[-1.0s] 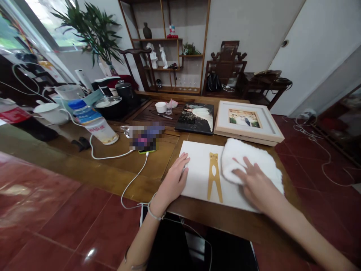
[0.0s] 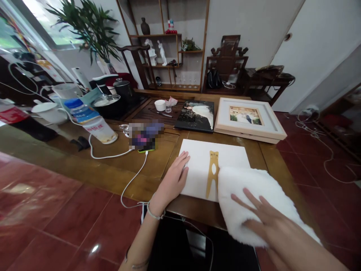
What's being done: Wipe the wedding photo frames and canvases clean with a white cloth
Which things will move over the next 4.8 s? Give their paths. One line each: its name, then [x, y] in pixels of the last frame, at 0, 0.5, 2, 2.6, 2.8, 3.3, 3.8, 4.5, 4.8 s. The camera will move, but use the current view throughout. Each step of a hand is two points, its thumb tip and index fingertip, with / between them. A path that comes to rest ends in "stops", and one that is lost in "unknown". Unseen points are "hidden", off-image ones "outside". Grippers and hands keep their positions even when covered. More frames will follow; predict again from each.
white cloth: [259, 205] [256, 162] [234, 153] [228, 146] [226, 176] [223, 147] [216, 163] [216, 161] [205, 166]
left hand: [188, 168]/[193, 157] [188, 168]/[193, 157] [188, 168]/[193, 157] [188, 167]/[193, 157] [188, 167]/[193, 157] [188, 168]/[193, 157] [188, 168]/[194, 156] [189, 167]/[194, 156] [187, 169]/[189, 149]
right hand: [273, 241]/[237, 227] [257, 183]/[236, 171] [227, 171]/[211, 159] [223, 161]/[208, 152] [214, 198]/[199, 188] [220, 163]/[205, 155] [212, 182]/[198, 177] [212, 181]/[198, 176] [198, 185]/[189, 182]

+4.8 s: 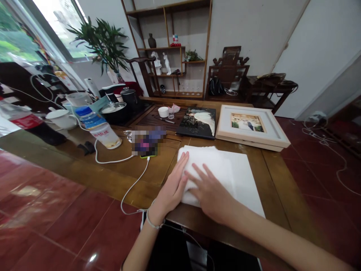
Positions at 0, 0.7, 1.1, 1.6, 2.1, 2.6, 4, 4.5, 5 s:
white cloth: [205, 173] [201, 149] [251, 160] [246, 164] [226, 203] [240, 172] [258, 188] [250, 159] [242, 159]
left hand: [187, 176]/[190, 156] [190, 174]/[196, 164] stops
right hand: [198, 193]/[189, 189] [199, 161]/[188, 159] [254, 179]/[236, 171] [248, 183]/[229, 176] [209, 232]/[198, 220] [231, 193]/[213, 180] [255, 207]/[239, 209] [249, 169]/[234, 168] unknown

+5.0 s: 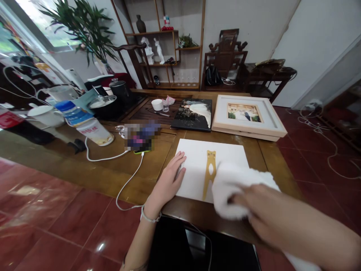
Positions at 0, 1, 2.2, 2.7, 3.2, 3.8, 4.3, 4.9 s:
white cloth: [238, 150] [222, 150] [211, 158] [203, 180] [202, 146] [245, 158] [241, 155] [247, 181]
left hand: [185, 169]/[189, 157] [185, 169]/[189, 157] [183, 167]/[189, 157] [181, 168]/[181, 148] [185, 169]/[193, 162] [184, 169]/[191, 164] [185, 169]/[191, 164] [183, 163]/[189, 160]

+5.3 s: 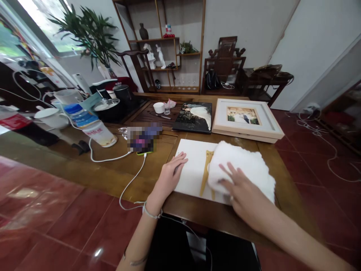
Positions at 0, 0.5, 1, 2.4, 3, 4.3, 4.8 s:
white cloth: [241, 170] [230, 150] [219, 186] [214, 192] [198, 161] [248, 173] [239, 151]
left hand: [184, 164]/[190, 161] [184, 164]/[190, 161] [184, 164]/[190, 161] [183, 165]/[190, 160] [182, 166]/[185, 149] [184, 166]/[189, 158] [184, 167]/[190, 160]
right hand: [237, 195]/[217, 183] [223, 165]/[209, 158] [204, 214]/[192, 202] [198, 218]/[189, 206] [195, 177]/[187, 169] [252, 202]/[234, 196] [238, 169]/[223, 164]

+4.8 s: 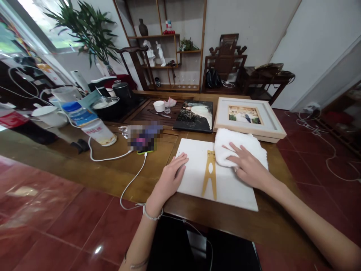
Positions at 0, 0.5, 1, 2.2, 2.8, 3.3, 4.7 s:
white cloth: [240, 151] [254, 211] [236, 154] [217, 179] [215, 150] [210, 167] [203, 178]
left hand: [185, 167]/[191, 159] [185, 167]/[191, 159] [185, 167]/[191, 159] [185, 166]/[191, 159] [185, 166]/[192, 159] [184, 167]/[192, 158] [180, 172]/[182, 148]
right hand: [240, 169]/[225, 164] [270, 256]/[236, 246] [230, 175]/[214, 167] [213, 206]/[194, 197] [209, 162]/[198, 157] [210, 192]/[192, 188] [197, 203]/[188, 199]

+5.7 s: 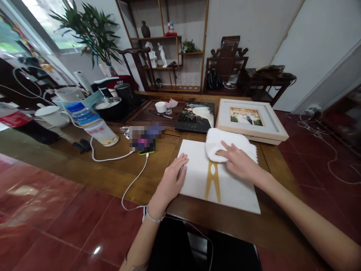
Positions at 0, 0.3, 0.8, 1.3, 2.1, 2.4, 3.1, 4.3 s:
white cloth: [230, 148] [255, 185] [245, 150] [257, 209] [260, 214] [243, 156] [237, 170] [217, 172]
right hand: [232, 160]/[215, 155] [260, 211]/[230, 202] [248, 167]/[229, 160] [275, 246]/[241, 241] [274, 247]/[239, 240] [250, 179]/[227, 172] [243, 194]/[215, 185] [216, 198]/[198, 190]

